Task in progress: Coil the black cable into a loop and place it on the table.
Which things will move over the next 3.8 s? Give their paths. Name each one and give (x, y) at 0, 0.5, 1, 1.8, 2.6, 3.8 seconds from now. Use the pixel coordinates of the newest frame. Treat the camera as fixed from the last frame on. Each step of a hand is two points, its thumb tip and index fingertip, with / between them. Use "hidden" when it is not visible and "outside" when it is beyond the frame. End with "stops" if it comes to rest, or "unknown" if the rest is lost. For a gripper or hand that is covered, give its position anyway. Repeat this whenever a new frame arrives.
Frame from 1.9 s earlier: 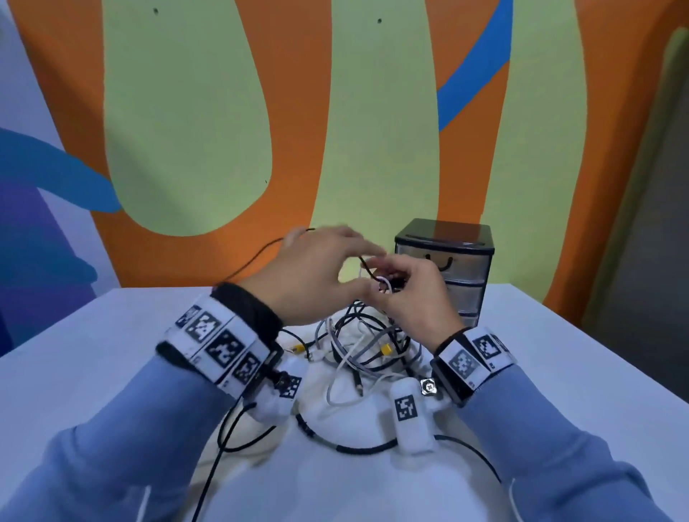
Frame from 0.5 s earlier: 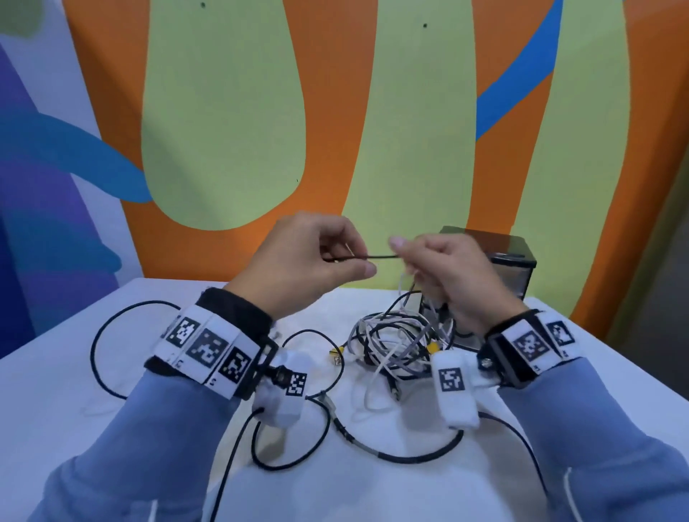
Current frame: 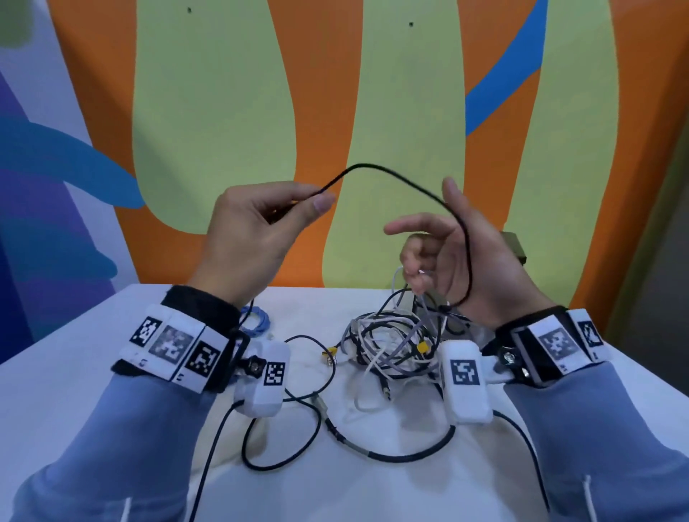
thin black USB cable: (377, 168) (347, 172) (382, 248) (356, 232) (355, 261) (351, 267)
left hand: (322, 197)/(322, 196) (299, 189)/(300, 183) (382, 303)/(375, 309) (344, 227)/(328, 264) (335, 227)/(325, 232) (326, 219)/(310, 227)
right hand: (447, 183)/(387, 233) (381, 171)/(354, 192) (390, 218)/(383, 197) (374, 234)/(340, 237) (362, 253)/(333, 254) (363, 261)/(331, 277)

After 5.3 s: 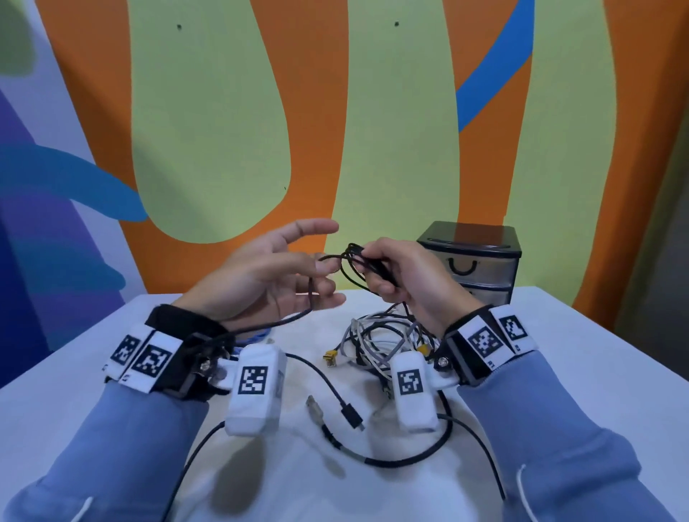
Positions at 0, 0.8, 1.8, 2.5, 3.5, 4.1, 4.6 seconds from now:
thin black USB cable: (357, 262) (345, 267) (366, 272) (363, 266) (381, 245) (353, 269) (351, 274)
left hand: (329, 275)/(342, 233) (326, 257)/(340, 244) (369, 273)/(371, 268) (373, 258)/(365, 275) (317, 239)/(325, 249) (338, 262)/(345, 218) (357, 285)/(363, 280)
right hand: (368, 251)/(363, 273) (367, 228)/(369, 252) (370, 236)/(365, 272) (377, 235)/(373, 271) (409, 221)/(396, 245) (369, 234)/(363, 268) (363, 239)/(360, 276)

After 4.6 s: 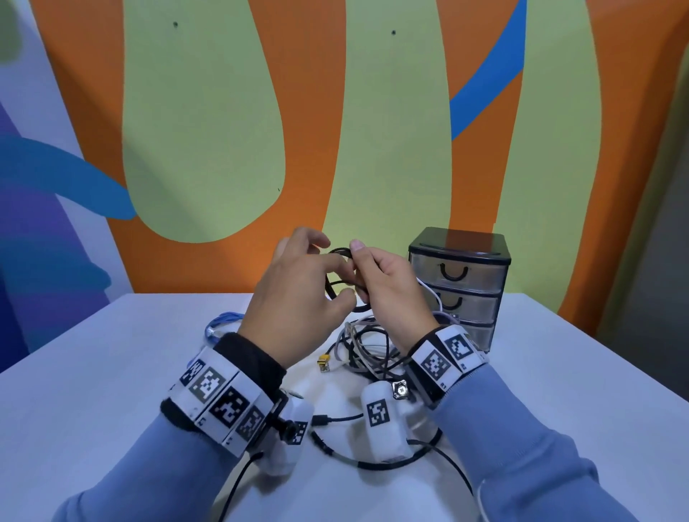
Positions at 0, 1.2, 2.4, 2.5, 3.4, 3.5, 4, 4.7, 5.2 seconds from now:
thin black USB cable: (344, 278) (378, 267) (346, 281) (346, 270) (359, 267) (354, 270) (355, 272) (320, 296) (340, 280)
left hand: (350, 289)/(357, 284) (348, 255)/(356, 270) (362, 281)/(366, 261) (348, 274)/(330, 239) (330, 264)/(335, 275) (341, 265)/(341, 265) (286, 217)/(286, 224) (304, 234)/(299, 255) (328, 282)/(339, 285)
right hand: (357, 243)/(354, 280) (403, 241)/(373, 244) (347, 249)/(336, 253) (343, 249)/(330, 251) (367, 239)/(363, 247) (362, 243)/(356, 249) (365, 246)/(357, 254) (327, 258)/(332, 283) (351, 240)/(340, 263)

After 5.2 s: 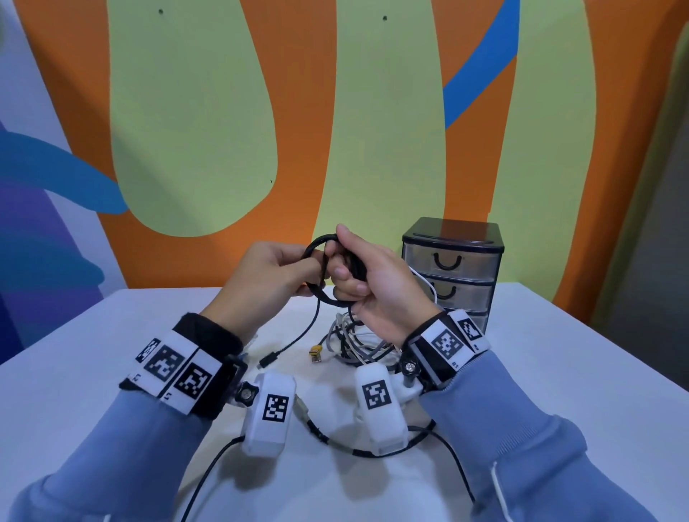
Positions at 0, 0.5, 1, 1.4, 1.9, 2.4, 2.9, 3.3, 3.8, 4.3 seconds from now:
thin black USB cable: (332, 270) (338, 275) (343, 265) (359, 259) (359, 262) (345, 263) (333, 266) (333, 262) (338, 257) (332, 255)
left hand: (320, 272)/(331, 275) (338, 259)/(326, 222) (322, 239)/(332, 234) (289, 241)/(319, 239) (345, 250)/(333, 264) (325, 261)/(322, 266) (332, 264)/(328, 256) (336, 256)/(340, 257) (332, 266)/(333, 257) (304, 255)/(313, 253)
right hand: (342, 230)/(331, 253) (345, 238)/(330, 241) (347, 233)/(341, 235) (349, 231)/(350, 237) (360, 224)/(361, 233) (355, 228)/(352, 237) (349, 223)/(330, 264) (348, 222)/(348, 273) (355, 229)/(343, 245) (355, 232)/(334, 239)

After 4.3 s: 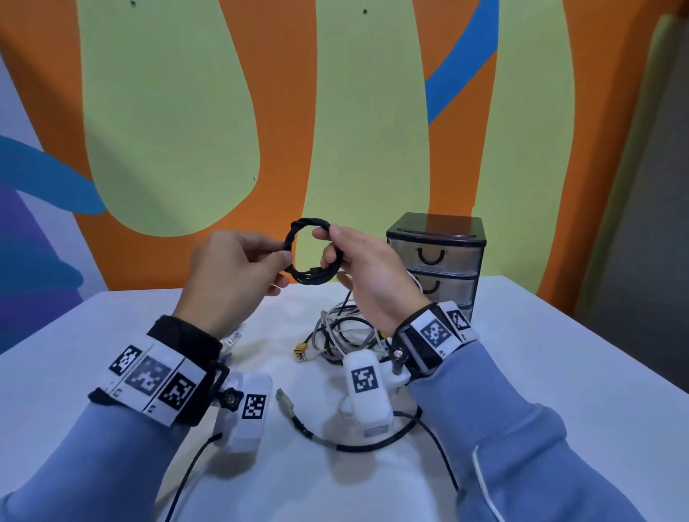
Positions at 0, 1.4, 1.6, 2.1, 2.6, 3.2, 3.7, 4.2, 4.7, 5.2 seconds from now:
thin black USB cable: (313, 252) (316, 241) (315, 232) (315, 232) (322, 236) (321, 236) (286, 262) (273, 270) (310, 254) (330, 255)
left hand: (285, 253)/(294, 250) (311, 248)/(301, 217) (292, 220)/(289, 217) (284, 242)/(269, 222) (274, 220)/(229, 196) (308, 244)/(312, 229) (279, 243)/(302, 239) (277, 260)/(288, 262) (280, 235)/(291, 239) (307, 250)/(315, 241)
right hand: (337, 228)/(316, 236) (344, 220)/(325, 233) (349, 215)/(331, 226) (351, 216)/(337, 228) (353, 214)/(334, 228) (344, 214)/(324, 227) (312, 231)/(289, 247) (293, 255)/(280, 250) (328, 229)/(315, 221) (335, 233)/(327, 231)

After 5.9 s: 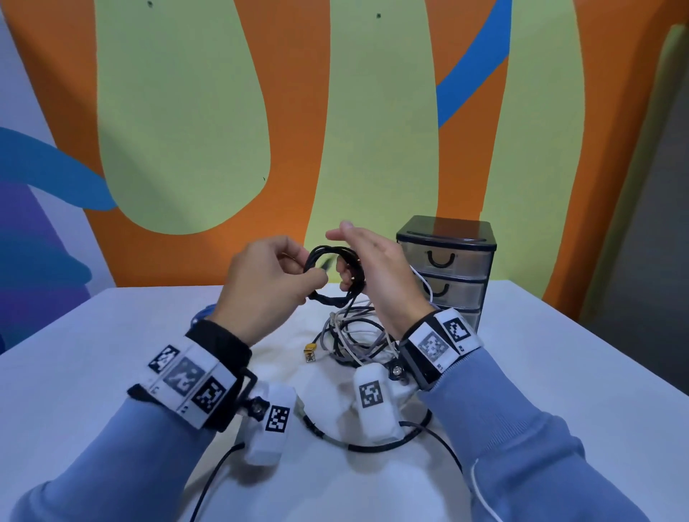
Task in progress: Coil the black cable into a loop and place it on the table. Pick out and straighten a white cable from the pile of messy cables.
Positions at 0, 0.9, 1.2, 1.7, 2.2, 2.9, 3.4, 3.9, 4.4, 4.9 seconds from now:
thin black USB cable: (333, 276) (271, 282) (272, 317) (272, 325) stops
white cable: (350, 339) (351, 324) (358, 300) (361, 246) (362, 230) (357, 236) (367, 248) (365, 272) (316, 221) (296, 234)
tangled pile of cables: (356, 335) (356, 335) (356, 335) (357, 319) (357, 320) (351, 308) (364, 303) (360, 296) (355, 292) (351, 317)
left hand: (325, 277)/(311, 270) (256, 265)/(254, 262) (259, 296)/(260, 297) (319, 223)/(314, 227) (343, 162)/(340, 195) (312, 228)/(308, 231) (352, 315)/(347, 298) (338, 251)/(334, 258) (244, 169)/(250, 180) (257, 164)/(258, 188)
right hand: (347, 223)/(328, 239) (330, 343)/(343, 332) (339, 297)/(342, 307) (370, 243)/(360, 241) (355, 259)/(357, 268) (359, 258)/(355, 276) (368, 262)/(366, 278) (367, 242)/(372, 235) (378, 254)/(380, 273) (361, 284)/(356, 244)

